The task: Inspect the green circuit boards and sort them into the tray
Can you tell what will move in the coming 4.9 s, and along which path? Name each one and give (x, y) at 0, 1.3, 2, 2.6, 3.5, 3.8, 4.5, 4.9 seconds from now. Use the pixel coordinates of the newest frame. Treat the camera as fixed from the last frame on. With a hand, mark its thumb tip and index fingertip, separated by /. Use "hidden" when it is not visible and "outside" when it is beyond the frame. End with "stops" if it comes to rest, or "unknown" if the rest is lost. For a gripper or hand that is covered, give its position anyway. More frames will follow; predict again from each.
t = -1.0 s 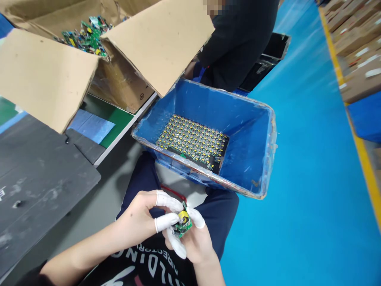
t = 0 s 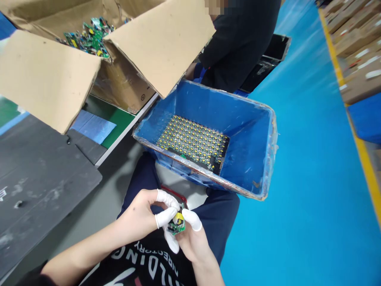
green circuit board with yellow transformer: (177, 222) (178, 229) (179, 229) (180, 226) (179, 227) (179, 227) (182, 228) (180, 233)
left hand: (176, 207)/(178, 213) (176, 220)/(183, 220) (175, 218)/(177, 221) (176, 215)/(180, 218) (174, 216)/(179, 217) (174, 215)/(176, 220) (177, 222)/(183, 217) (175, 223)/(176, 227)
right hand: (179, 205)/(163, 216) (181, 222)/(171, 207) (181, 218)/(170, 209) (182, 213)/(168, 212) (179, 211)/(164, 217) (179, 214)/(166, 213) (182, 214)/(168, 215) (179, 222)/(163, 223)

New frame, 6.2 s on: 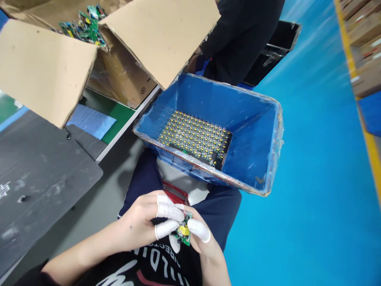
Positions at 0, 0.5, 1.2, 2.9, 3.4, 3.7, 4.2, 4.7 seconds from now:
green circuit board with yellow transformer: (184, 230) (183, 240) (183, 232) hidden (253, 200) (269, 205) (259, 200) (219, 168)
right hand: (188, 221)/(175, 205) (189, 233)/(170, 215) (187, 224)/(173, 206) unknown

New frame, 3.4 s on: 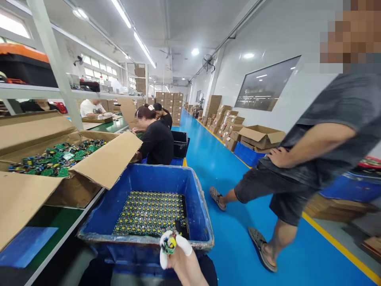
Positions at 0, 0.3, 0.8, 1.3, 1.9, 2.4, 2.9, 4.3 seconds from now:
green circuit board with yellow transformer: (169, 242) (176, 234) (178, 216) (166, 183) (168, 194) (186, 201) (191, 202) (189, 203)
right hand: (176, 230)/(159, 239) (177, 244)/(168, 227) (177, 243)/(172, 226) (164, 235)/(163, 224) (190, 217)/(191, 219) (193, 221)/(192, 219) (193, 222)/(193, 218) (193, 223)/(193, 212)

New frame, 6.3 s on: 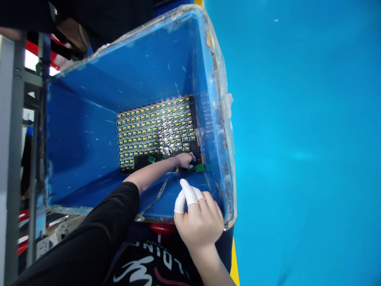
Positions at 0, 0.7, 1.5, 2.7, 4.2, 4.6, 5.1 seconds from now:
small green circuit board: (191, 162) (190, 159) (195, 152) (194, 150) (186, 149) (186, 149) hidden
left hand: (193, 166)/(194, 161) (186, 165)/(187, 161) (194, 159)/(195, 156) (193, 157)/(199, 154) (186, 162)/(187, 155) (188, 161)/(191, 158) (187, 154)/(191, 153)

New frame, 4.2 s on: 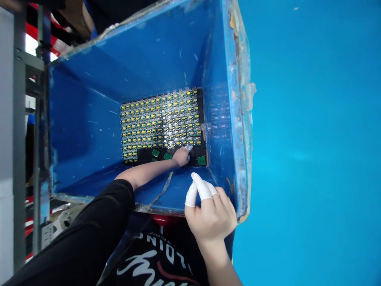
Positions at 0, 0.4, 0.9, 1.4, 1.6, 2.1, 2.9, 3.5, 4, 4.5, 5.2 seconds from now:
small green circuit board: (155, 153) (155, 153) (155, 153) (155, 153) (155, 153) (155, 153) (144, 155) (128, 162) stops
small green circuit board: hidden hidden hidden (153, 163) (153, 163) (153, 163) (153, 163) (153, 163) (145, 164) (133, 165) (116, 166)
left hand: (190, 156)/(191, 149) (193, 156)/(196, 153) (192, 149)/(197, 148) (108, 155)/(117, 150) (93, 181)/(104, 184) (84, 194)/(94, 199) (84, 195)/(93, 196) (84, 196)/(94, 194) (83, 195)/(93, 193) (83, 195)/(93, 195) (87, 195)/(96, 194)
right hand: (196, 182)/(198, 166) (196, 182)/(198, 167) (196, 182)/(196, 167) (191, 180)/(196, 173) (184, 182)/(187, 173) (161, 161)/(160, 156) (153, 160)/(153, 155) (154, 160)/(152, 156) (155, 166)/(154, 161) (152, 170)/(151, 166) (172, 167)/(173, 162)

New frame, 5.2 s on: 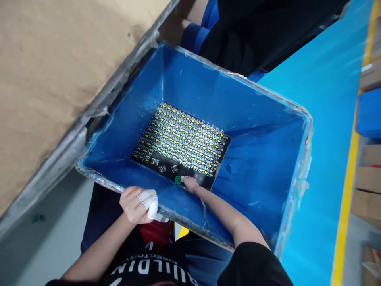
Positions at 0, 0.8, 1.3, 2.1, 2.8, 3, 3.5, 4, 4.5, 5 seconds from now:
right hand: (182, 185)/(182, 180) (179, 181)/(180, 176) (183, 181)/(183, 177) (197, 185)/(198, 181) (195, 184)/(196, 179) (194, 187)/(195, 182) (157, 168)/(157, 164) (150, 166)/(150, 163) (150, 162)/(151, 158) (151, 165)/(151, 159)

